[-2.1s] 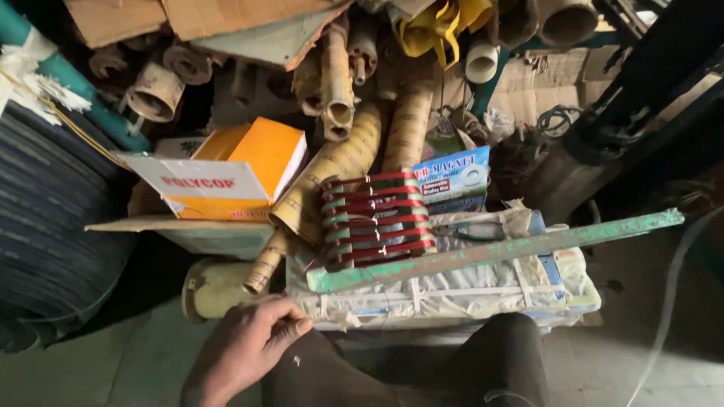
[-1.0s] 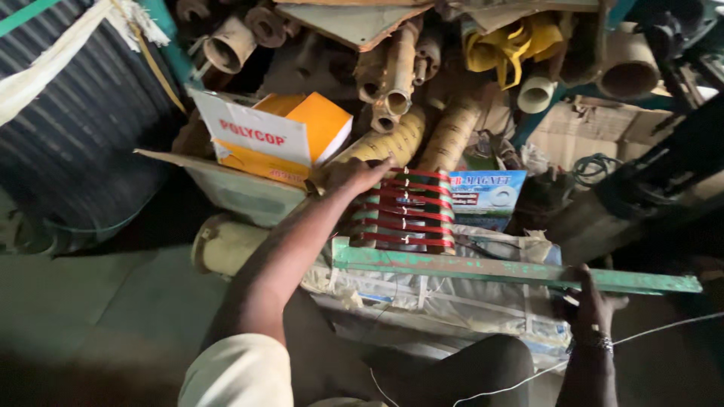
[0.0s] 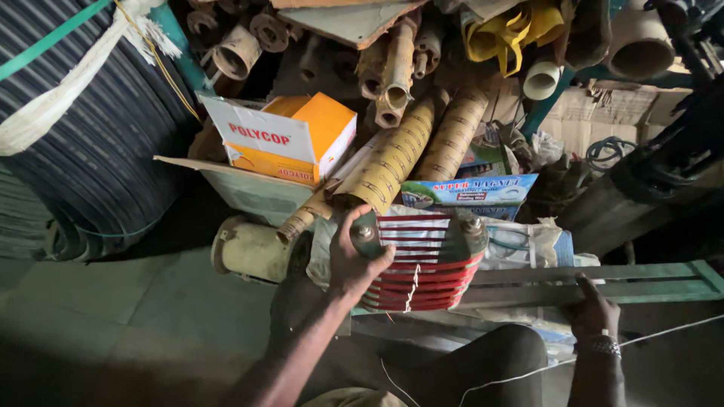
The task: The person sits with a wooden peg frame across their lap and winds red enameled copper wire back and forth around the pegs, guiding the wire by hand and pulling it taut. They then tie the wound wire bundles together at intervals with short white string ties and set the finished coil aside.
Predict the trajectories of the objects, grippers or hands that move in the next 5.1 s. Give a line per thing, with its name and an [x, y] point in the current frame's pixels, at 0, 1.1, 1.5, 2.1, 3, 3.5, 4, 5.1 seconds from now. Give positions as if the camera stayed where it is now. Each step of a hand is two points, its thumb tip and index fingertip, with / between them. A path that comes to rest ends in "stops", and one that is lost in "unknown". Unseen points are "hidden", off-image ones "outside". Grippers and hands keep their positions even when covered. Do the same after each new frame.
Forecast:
green winding frame with red wire coils: [428, 271] [419, 215] [407, 227] [420, 242] [415, 225] [362, 241] [414, 215] [414, 215]
green-handled pliers: [509, 243] hidden hidden hidden hidden hidden hidden [478, 214]
left hand: [395, 246]/[370, 208] [376, 203]/[355, 169] [373, 247]/[335, 205] [374, 268]/[373, 254] [370, 239]/[363, 223] [329, 294]/[317, 279] [354, 300]/[353, 288] [384, 232]/[353, 192]
right hand: [583, 275]/[582, 275] [546, 227]/[568, 235] [522, 240]/[566, 208] [546, 239]/[571, 215] [546, 240]/[575, 216] unknown

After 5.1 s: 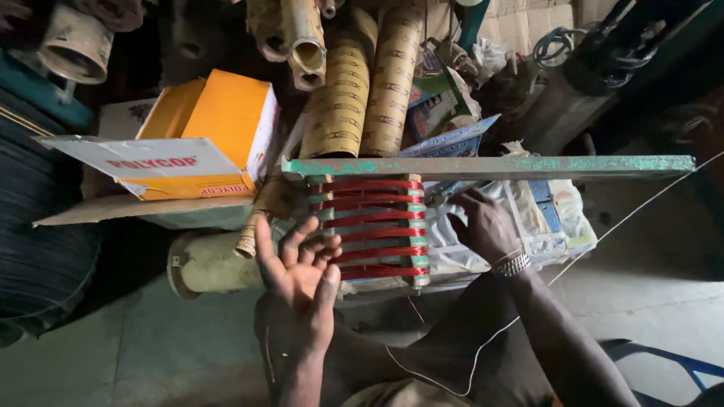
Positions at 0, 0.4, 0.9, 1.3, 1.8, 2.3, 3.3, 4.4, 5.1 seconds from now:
white string: [554, 280] [574, 270] [546, 250] [512, 241] [404, 128] [545, 110] [518, 109] [521, 109] [531, 109]
left hand: [341, 273]/[283, 228] [439, 350]/[447, 335] [406, 255]/[419, 265] [284, 174]/[279, 168] [38, 148]/[73, 164] [377, 160]/[371, 171] [359, 157]/[368, 154] [361, 167]/[368, 164] [359, 164]/[362, 158]
right hand: [453, 217]/[454, 205] [476, 356]/[469, 341] [448, 296]/[446, 282] [411, 272]/[411, 262] [489, 117]/[494, 110] [392, 195]/[396, 127] [407, 174]/[409, 169] [406, 171]/[403, 164] [382, 163]/[380, 157]

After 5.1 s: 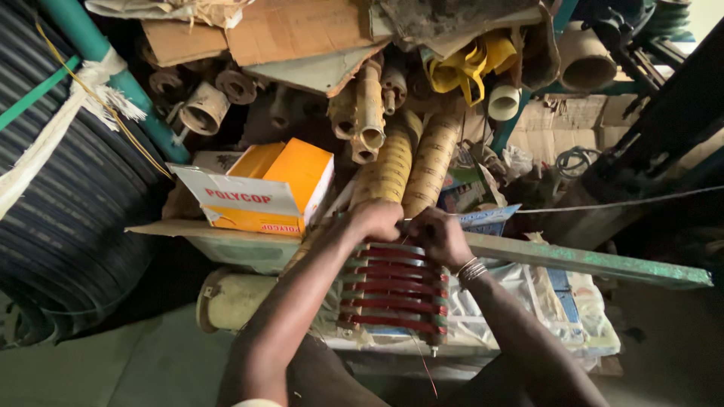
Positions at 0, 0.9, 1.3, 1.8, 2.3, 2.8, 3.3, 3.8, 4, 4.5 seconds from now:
left hand: [394, 234]/[397, 230] [399, 247]/[400, 235] [396, 249]/[398, 239] [397, 243]/[397, 239] [396, 242]/[392, 240] [393, 240]/[389, 242] [399, 244]/[396, 241] [403, 236]/[400, 235] [399, 238]/[400, 232] [391, 238]/[389, 238]
right hand: [415, 236]/[414, 231] [423, 257]/[405, 247] [423, 258]/[405, 250] [413, 255]/[413, 249] [411, 235]/[411, 228] [400, 246]/[397, 236] [410, 246]/[410, 237] [422, 253]/[416, 243] [419, 243]/[415, 237] [403, 247]/[401, 238]

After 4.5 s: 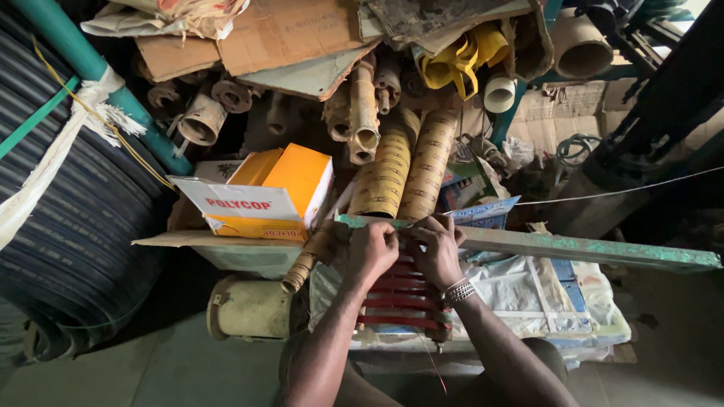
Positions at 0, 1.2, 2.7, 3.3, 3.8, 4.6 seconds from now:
white string: [549, 201] [554, 201] [564, 198] [559, 197] [558, 199] [551, 198]
green-handled pliers: hidden hidden hidden [523, 265] [430, 276] [405, 266]
left hand: [394, 233]/[392, 234] [397, 239]/[394, 237] [405, 248]/[420, 234] [410, 233]/[405, 232] [404, 231]/[398, 227] [395, 229]/[399, 230]
right hand: [407, 242]/[404, 232] [421, 238]/[421, 230] [493, 307]/[474, 288] [508, 275]/[514, 271] [427, 311]/[422, 289] [418, 295]/[404, 272]

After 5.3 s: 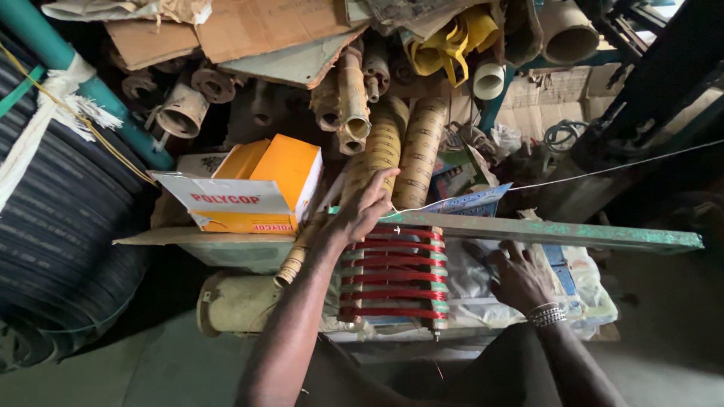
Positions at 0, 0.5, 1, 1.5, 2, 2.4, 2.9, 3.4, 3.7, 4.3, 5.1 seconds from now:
green-handled pliers: [484, 260] [497, 270] stops
left hand: [389, 204]/[398, 172] [403, 215]/[402, 209] [408, 227]/[402, 228] [401, 229]/[399, 237] [387, 240]/[387, 237] [384, 239]/[385, 233] [384, 246]/[386, 245] [391, 242]/[398, 242] [380, 227]/[376, 223] [394, 239]/[395, 238] [387, 241]/[383, 238]
right hand: [487, 276]/[488, 253] [424, 224]/[423, 220] [453, 254]/[455, 230] [446, 260]/[447, 243] [424, 254]/[406, 247] [405, 243]/[402, 234] [411, 236]/[408, 227] [416, 252]/[407, 248] [409, 245]/[406, 231] [410, 241]/[409, 234] [401, 251]/[398, 235]

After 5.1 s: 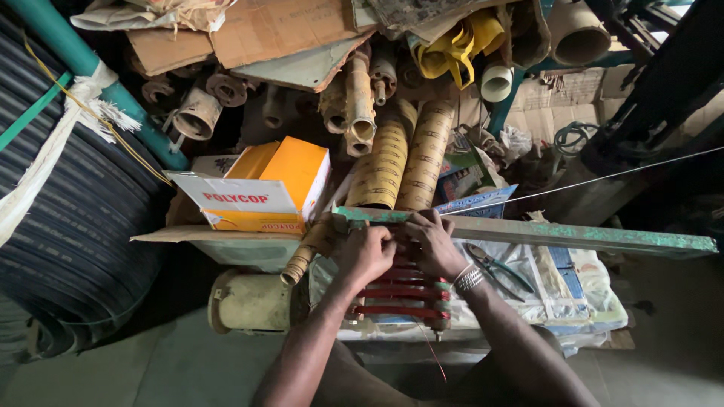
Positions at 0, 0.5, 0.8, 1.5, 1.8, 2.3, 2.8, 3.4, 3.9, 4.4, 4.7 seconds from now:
white string: [554, 190] [551, 190] [552, 211] [551, 198] [554, 206] [553, 199] [552, 191] [560, 196] [562, 181] [555, 198] [552, 195]
green-handled pliers: [496, 269] [496, 269] [496, 269] [496, 269] [496, 269] [496, 269] [496, 269] [489, 268] [452, 263] [426, 249] [424, 251]
right hand: [406, 252]/[403, 236] [403, 252]/[404, 231] [414, 243]/[413, 237] [414, 232]/[413, 225] [411, 249]/[404, 236] [406, 255]/[406, 235] [420, 242]/[421, 236] [498, 284]/[498, 274] [474, 284]/[456, 255] [456, 272]/[436, 239] [452, 270]/[440, 247]

